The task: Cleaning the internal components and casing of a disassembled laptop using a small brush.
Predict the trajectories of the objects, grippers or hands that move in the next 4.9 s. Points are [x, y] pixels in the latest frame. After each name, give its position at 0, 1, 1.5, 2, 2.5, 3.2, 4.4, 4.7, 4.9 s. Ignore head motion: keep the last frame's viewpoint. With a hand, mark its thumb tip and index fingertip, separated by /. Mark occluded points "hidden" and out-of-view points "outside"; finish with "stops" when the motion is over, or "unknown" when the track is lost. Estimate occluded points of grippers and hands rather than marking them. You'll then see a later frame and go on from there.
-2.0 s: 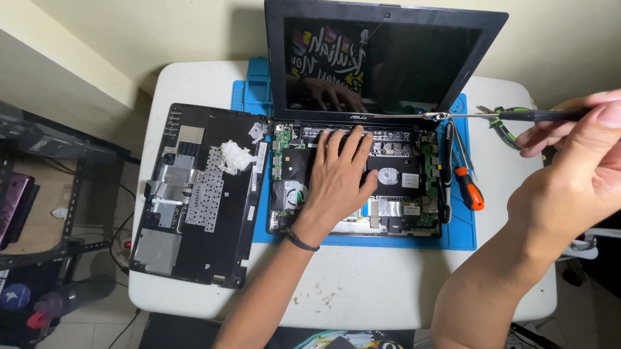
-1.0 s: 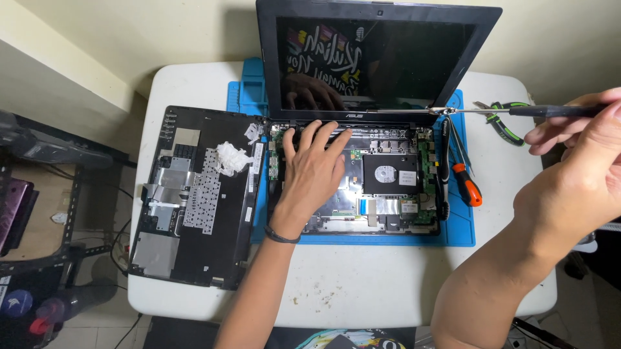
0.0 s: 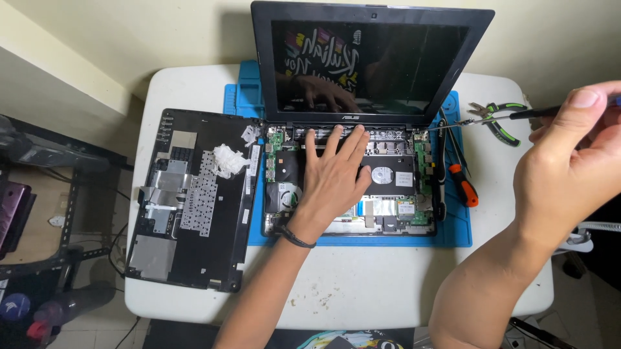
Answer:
black precision screwdriver with blue cap: [519, 115] [510, 108] [424, 107] [363, 113] [350, 114] [319, 105] [340, 105] stops
left hand: [368, 166]/[366, 133] [369, 170]/[363, 134] [365, 172]/[337, 134] stops
right hand: [595, 92]/[568, 109] [570, 86]/[553, 97] [471, 86]/[470, 96] [381, 104]/[381, 108] [367, 104]/[366, 108] [333, 89]/[326, 72] [363, 89]/[359, 77] [359, 89]/[352, 77] [372, 89]/[368, 76]

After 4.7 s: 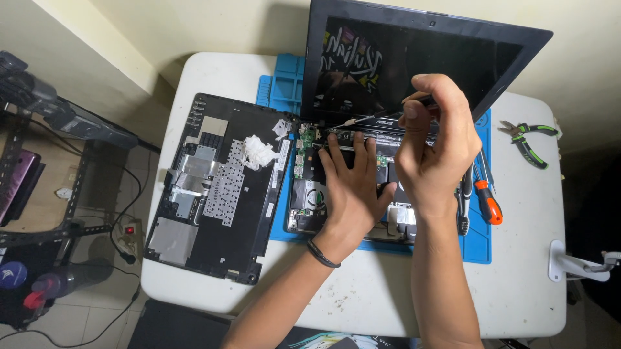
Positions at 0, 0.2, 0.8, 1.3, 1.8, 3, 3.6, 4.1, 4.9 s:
black precision screwdriver with blue cap: [396, 111] [401, 111] [499, 126] [522, 131] [527, 133] [530, 138] [532, 137] [526, 136] [555, 133]
left hand: [396, 184]/[371, 138] [395, 184]/[371, 139] [378, 167]/[367, 168] [388, 162]/[394, 149] [385, 161]/[391, 147] [392, 168]/[401, 157] [388, 164]/[394, 151] [383, 162]/[396, 156] [391, 171]/[391, 142]
right hand: [422, 98]/[417, 85] [437, 100]/[436, 86] [578, 97]/[581, 90] [611, 106]/[614, 91] outside [616, 111]/outside outside [603, 105]/[615, 101] outside

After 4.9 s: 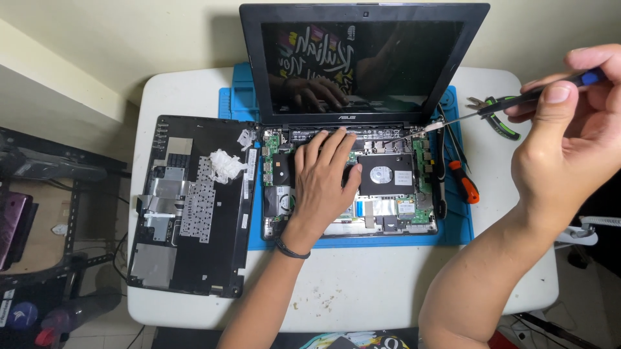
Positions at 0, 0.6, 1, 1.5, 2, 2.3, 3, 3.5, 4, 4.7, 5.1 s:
black precision screwdriver with blue cap: [497, 107] [507, 101] [501, 100] [500, 99] [487, 100] [487, 97] [473, 91] [478, 94] [454, 89] [470, 97] [490, 96]
right hand: [564, 77]/[571, 65] [574, 77]/[576, 60] [562, 72]/[562, 60] [560, 73]/[557, 59] [521, 69]/[529, 63] [520, 66]/[536, 45] [509, 66]/[518, 28] [507, 49]/[526, 41] [489, 73]/[476, 30] [494, 53]/[512, 43] [534, 53]/[552, 41]

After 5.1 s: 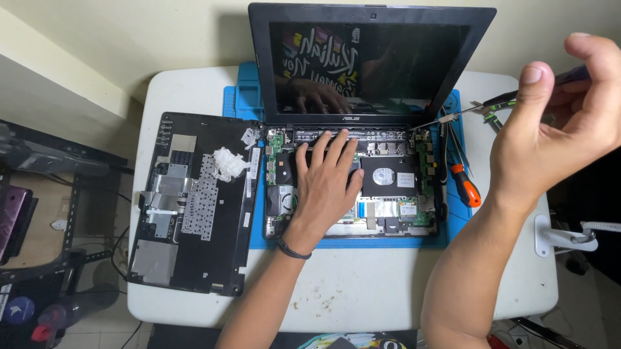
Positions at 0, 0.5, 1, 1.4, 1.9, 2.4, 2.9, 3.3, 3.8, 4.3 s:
black precision screwdriver with blue cap: [499, 100] [481, 104] [434, 105] [411, 116] [418, 118] [419, 117] [418, 115] [417, 118] [414, 121] [446, 119]
left hand: [361, 169]/[355, 140] [351, 155]/[356, 149] [349, 150]/[354, 142] [358, 152]/[348, 153] [348, 158]/[346, 148] [350, 155]/[347, 153] [352, 158]/[350, 155] [354, 160]/[354, 152] [355, 157]/[352, 154] [364, 170]/[339, 142]
right hand: [545, 57]/[563, 46] [549, 60]/[570, 45] [485, 69]/[494, 57] [448, 87]/[452, 68] [471, 93]/[474, 62] [470, 93]/[472, 63] [465, 78]/[466, 65] [468, 87]/[465, 64] [465, 95]/[461, 70] [482, 89]/[492, 72]

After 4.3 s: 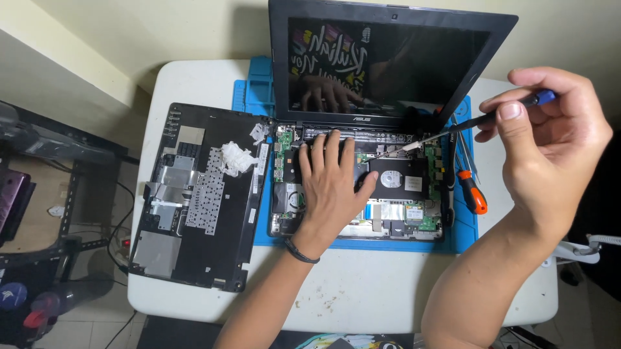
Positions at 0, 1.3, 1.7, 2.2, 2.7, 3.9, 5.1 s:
black precision screwdriver with blue cap: [466, 125] [504, 124] [470, 129] [414, 145] [416, 157] [392, 160] [424, 161]
crumpled white tissue: [238, 158] [238, 158] [238, 158] [238, 158] [238, 158] [238, 158] [251, 137]
left hand: [374, 172]/[351, 142] [379, 176]/[360, 143] [369, 174]/[361, 153] [341, 149]/[344, 145] [340, 161]/[347, 157] [276, 185]/[276, 169] [254, 202]/[251, 195]
right hand: [505, 96]/[516, 80] [566, 96]/[579, 79] [527, 103]/[536, 94] [441, 147]/[443, 140] [424, 160]/[422, 155] [366, 165]/[356, 155] [267, 140]/[258, 132]

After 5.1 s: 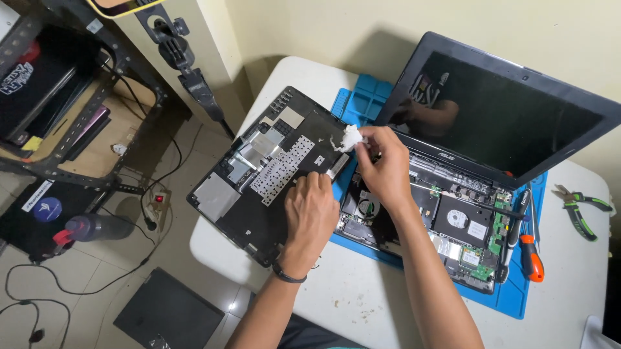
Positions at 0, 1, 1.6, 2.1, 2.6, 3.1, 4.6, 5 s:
black laptop keyboard cover panel: [278, 174] [281, 181] [331, 194] [401, 234] [412, 226] [414, 225] [427, 217] [428, 220]
crumpled white tissue: [350, 138] [353, 134] [429, 170] [483, 233] [465, 200] [483, 188] [476, 182] [391, 162]
left hand: [324, 196]/[324, 188] [329, 201]/[329, 189] [365, 237]/[372, 231] [420, 282]/[429, 295] [410, 278]/[421, 282] [407, 275]/[424, 274] [422, 272]/[431, 277] [430, 276]/[430, 280]
right hand: [360, 144]/[357, 135] [357, 140]/[357, 132] [427, 174]/[421, 169] [479, 239]/[477, 237] [468, 208]/[466, 201] [483, 194]/[487, 188] [480, 190]/[478, 182] [394, 169]/[395, 169]

